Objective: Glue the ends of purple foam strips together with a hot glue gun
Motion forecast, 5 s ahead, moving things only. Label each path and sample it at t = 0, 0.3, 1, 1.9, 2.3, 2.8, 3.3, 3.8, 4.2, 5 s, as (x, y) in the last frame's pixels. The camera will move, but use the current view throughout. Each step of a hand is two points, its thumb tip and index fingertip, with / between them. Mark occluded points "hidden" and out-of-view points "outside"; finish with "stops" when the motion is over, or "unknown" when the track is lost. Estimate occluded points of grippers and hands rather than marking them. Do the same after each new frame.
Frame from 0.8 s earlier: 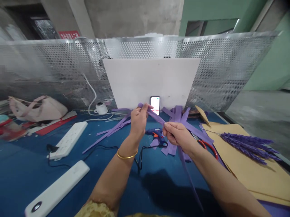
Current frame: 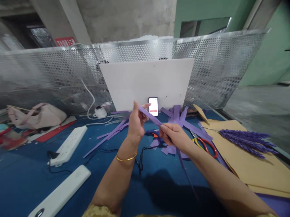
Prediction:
long purple foam strip: (171, 134) (168, 132) (162, 127) (144, 113) (141, 108) (130, 106) (149, 108) (129, 107) (164, 112) (217, 118)
left hand: (137, 100)/(148, 107) (130, 100)/(147, 110) (155, 107)/(157, 113) (150, 103)/(153, 113) (156, 106)/(159, 115) (149, 104)/(150, 109) (169, 113)/(168, 119) (135, 98)/(140, 104) (146, 104)/(151, 108) (136, 103)/(148, 110)
right hand: (158, 126)/(161, 137) (158, 127)/(160, 138) (157, 126)/(158, 135) (159, 126)/(164, 134) (161, 124)/(167, 134) (164, 121)/(169, 132) (164, 119)/(165, 129) (179, 112)/(185, 122) (175, 112)/(174, 119) (189, 104)/(187, 116)

